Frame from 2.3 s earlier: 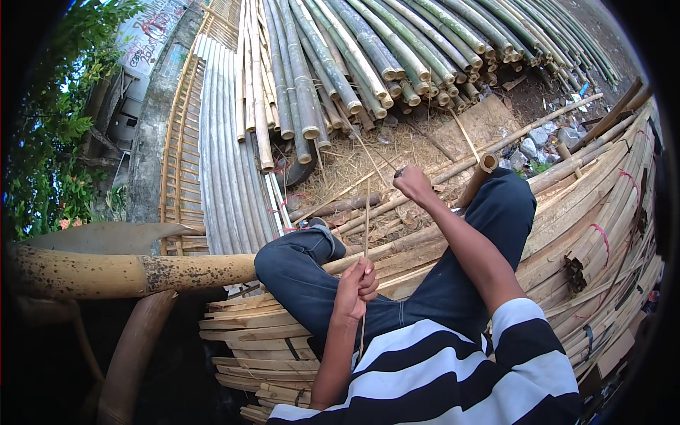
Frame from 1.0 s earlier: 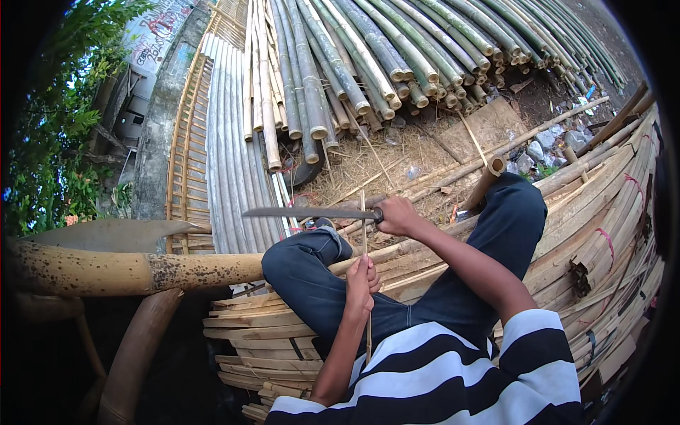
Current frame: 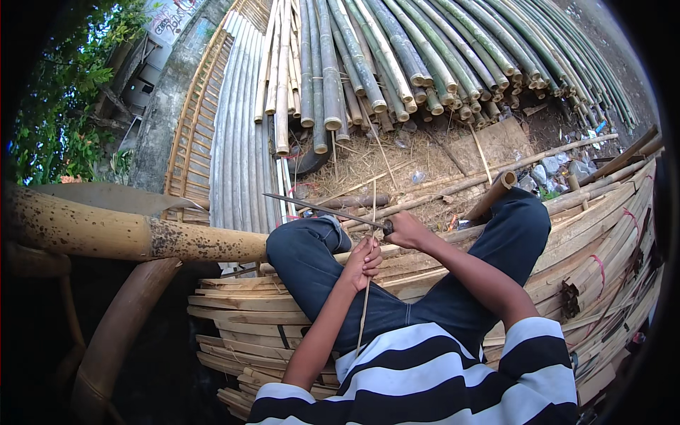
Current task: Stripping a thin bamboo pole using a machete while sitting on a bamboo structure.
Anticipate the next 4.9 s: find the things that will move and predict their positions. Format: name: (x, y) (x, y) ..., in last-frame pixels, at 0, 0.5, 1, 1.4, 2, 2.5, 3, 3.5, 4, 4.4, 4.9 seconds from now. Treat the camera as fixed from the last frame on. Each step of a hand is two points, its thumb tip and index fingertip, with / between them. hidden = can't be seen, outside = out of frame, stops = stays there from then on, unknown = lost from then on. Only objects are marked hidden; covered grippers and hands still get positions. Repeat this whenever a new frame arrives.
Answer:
machete with dark blade: (338, 214) (399, 170) (351, 204) (425, 179) (358, 190) (351, 221) (420, 155) (354, 214) (363, 206) (425, 181) (350, 209)
thin bamboo strip: (370, 266) (385, 263) (373, 263) (389, 267) (377, 265) (381, 264) (391, 268) (384, 265) (378, 264) stops
left hand: (370, 238)/(374, 245) (384, 250)/(386, 258) (372, 239)/(379, 249) (388, 246)/(392, 260) (377, 238)/(385, 245) (383, 240)/(386, 249) (392, 246)/(394, 261) (382, 245)/(386, 257) (376, 239)/(380, 253) (381, 243)/(380, 257) (382, 244)/(384, 257)
right hand: (389, 234)/(394, 230) (416, 207)/(420, 210) (393, 230)/(401, 227) (429, 199)/(434, 202) (398, 223)/(404, 217) (397, 237)/(402, 231) (426, 198)/(430, 202) (403, 229)/(409, 226) (401, 233)/(410, 231) (432, 201)/(438, 203) (403, 224)/(409, 222)

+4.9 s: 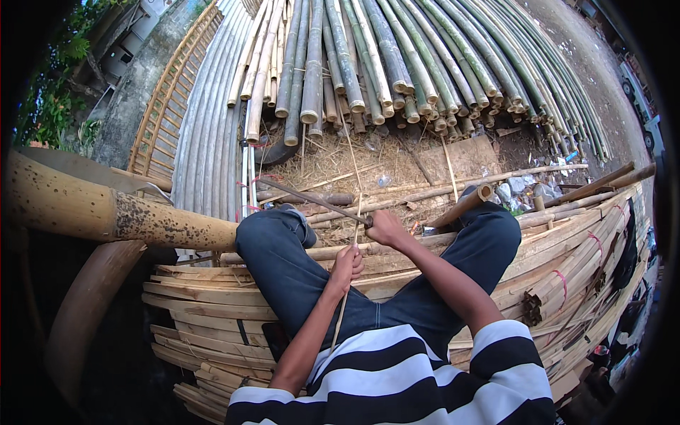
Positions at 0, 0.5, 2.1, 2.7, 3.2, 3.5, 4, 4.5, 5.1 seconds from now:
machete with dark blade: (324, 204) (349, 182) (345, 190) (379, 175) (388, 186) (356, 188) (402, 174) (393, 196) (363, 193)
left hand: (356, 241)/(358, 255) (352, 237)/(353, 253) (353, 241)/(353, 238) (358, 239)/(360, 244) (366, 242)/(368, 245) (362, 238)/(362, 239) (353, 240)/(358, 242) (362, 244)/(367, 246) (359, 247)/(364, 252)
right hand: (377, 224)/(382, 222) (380, 222)/(386, 222) (380, 226)/(388, 224) (394, 216)/(399, 221) (403, 216)/(408, 216) (382, 227)/(388, 230) (407, 208)/(410, 214) (401, 216)/(405, 217) (391, 221)/(395, 219)

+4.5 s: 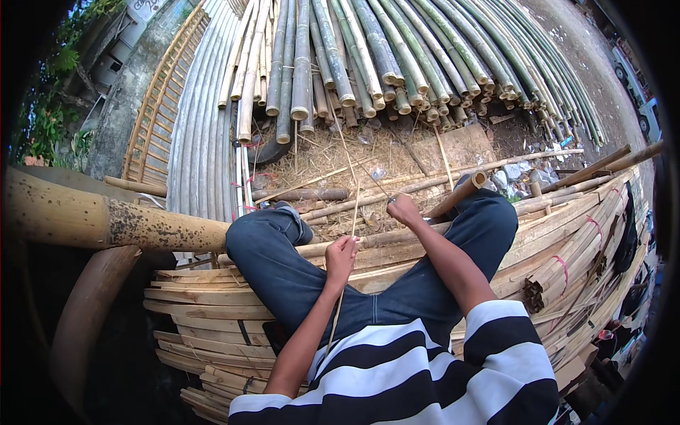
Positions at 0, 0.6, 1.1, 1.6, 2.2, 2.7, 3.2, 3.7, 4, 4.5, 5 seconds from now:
machete with dark blade: (380, 188) (349, 188) (336, 194) (382, 172) (386, 163) (339, 191) (339, 160) (315, 202) (314, 202) (394, 163) (344, 162)
thin bamboo strip: (347, 263) (343, 266) (340, 260) (345, 263) (350, 264) (349, 254) (337, 251) (343, 250) (345, 250) (348, 258) (347, 252)
left hand: (352, 240)/(357, 242) (348, 242)/(354, 247) (341, 230)/(346, 237) (348, 232)/(352, 240) (356, 230)/(360, 240) (352, 226)/(356, 236) (337, 215)/(341, 225) (343, 219)/(350, 230) (349, 222)/(352, 233) (356, 230)/(362, 240) (348, 220)/(353, 228)
right hand: (390, 208)/(394, 209) (379, 214)/(384, 212) (363, 218)/(368, 215) (391, 196)/(396, 198) (393, 195)/(397, 200) (374, 212)/(381, 210) (375, 204)/(382, 205) (370, 215)/(373, 208) (367, 220)/(373, 214) (400, 190)/(404, 196) (372, 205)/(379, 205)

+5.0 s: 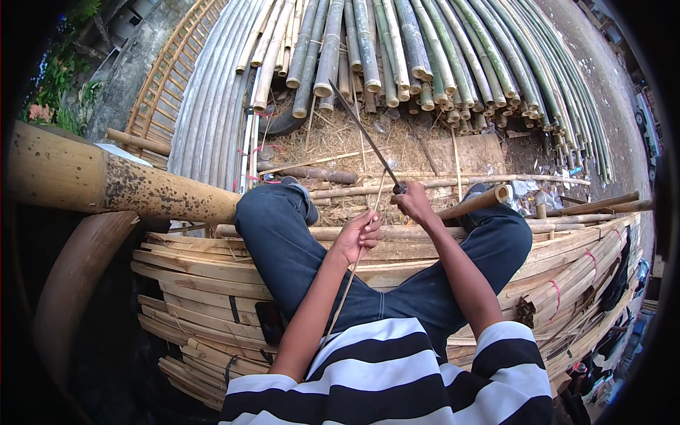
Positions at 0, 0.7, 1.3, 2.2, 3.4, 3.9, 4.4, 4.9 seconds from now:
machete with dark blade: (375, 149) (352, 171) (377, 156) (433, 123) (477, 131) (446, 130) (361, 180) (392, 154)
thin bamboo strip: (363, 242) (365, 246) (368, 242) (384, 256) (408, 263) (385, 250) (352, 251) (387, 260)
left hand: (371, 210)/(374, 219) (377, 217)/(379, 228) (376, 213)/(385, 216) (388, 228)/(395, 238) (406, 245)/(410, 256) (388, 223)/(391, 230) (357, 217)/(363, 221) (388, 230)/(391, 235)
right hand: (394, 199)/(401, 200) (394, 202)/(398, 203) (428, 190)/(432, 186) (431, 192)/(432, 195) (461, 198)/(469, 198) (447, 167)/(444, 189) (388, 203)/(401, 208) (407, 183)/(423, 204)

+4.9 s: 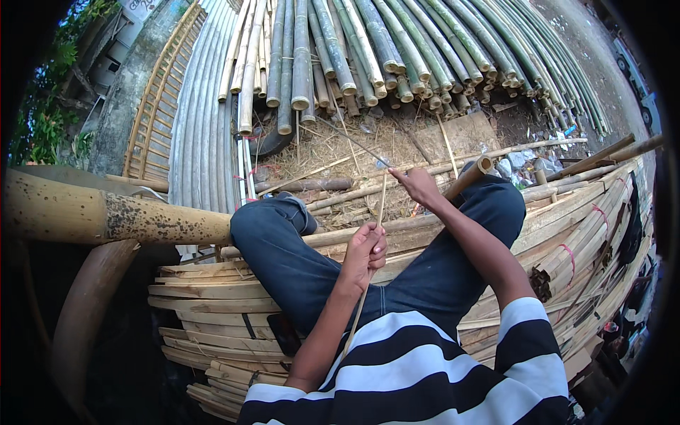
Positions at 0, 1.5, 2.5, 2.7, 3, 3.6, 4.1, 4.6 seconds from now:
machete with dark blade: (367, 151) (396, 145) (404, 139) (406, 152) (408, 184) (396, 177) (406, 157) (420, 128)
thin bamboo strip: (375, 253) (355, 263) (283, 330) (227, 312) (192, 177) (229, 336) (385, 98) (324, 86)
left hand: (371, 224)/(375, 228) (360, 235)/(365, 240) (285, 344)/(274, 342) (304, 304)/(300, 300) (350, 298)/(331, 282) (203, 335)/(260, 294) (402, 150)/(401, 165) (285, 22)/(313, 63)
right hand: (387, 175)/(409, 193) (404, 178)/(412, 183) (395, 166)/(397, 168) (397, 175)/(398, 177) (399, 179)/(401, 180) (398, 184)/(406, 183) (406, 189)/(413, 188) (414, 159)/(422, 165)

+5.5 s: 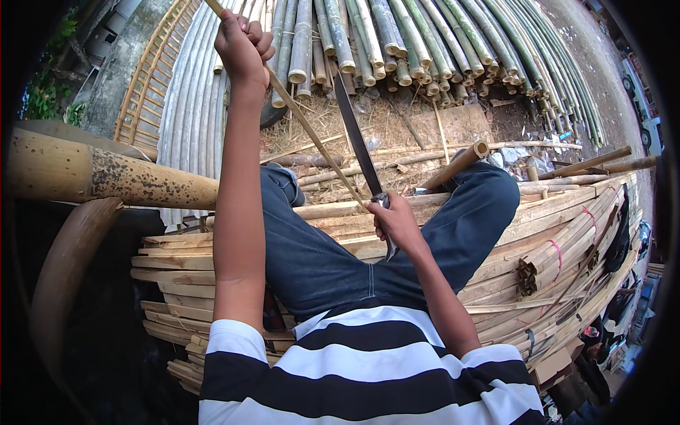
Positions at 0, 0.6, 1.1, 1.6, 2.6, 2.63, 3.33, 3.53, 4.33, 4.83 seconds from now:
machete with dark blade: (363, 159) (391, 157) (327, 182) (322, 156) (333, 190) (330, 187) (342, 197) (340, 197) (293, 141) (328, 183)
thin bamboo strip: (260, 61) (252, 53) (232, 54) (251, 46) (224, 57) (223, 58) (224, 52) (227, 49) (219, 50) (245, 37)
left hand: (224, 9)/(246, 28) outside/(227, 3) outside/(210, 18) outside/(231, 4) (190, 17)/(204, 29) (189, 17)/(203, 29) (191, 15)/(206, 25) (199, 8)/(212, 22) (192, 13)/(206, 26) outside/(237, 5)
right hand: (369, 206)/(377, 212) (393, 199)/(399, 205) (336, 218)/(345, 221) (331, 202)/(340, 207) (343, 216)/(350, 219) (342, 214)/(350, 217) (350, 219)/(358, 222) (343, 217)/(350, 219) (299, 179)/(307, 179) (326, 208)/(332, 211)

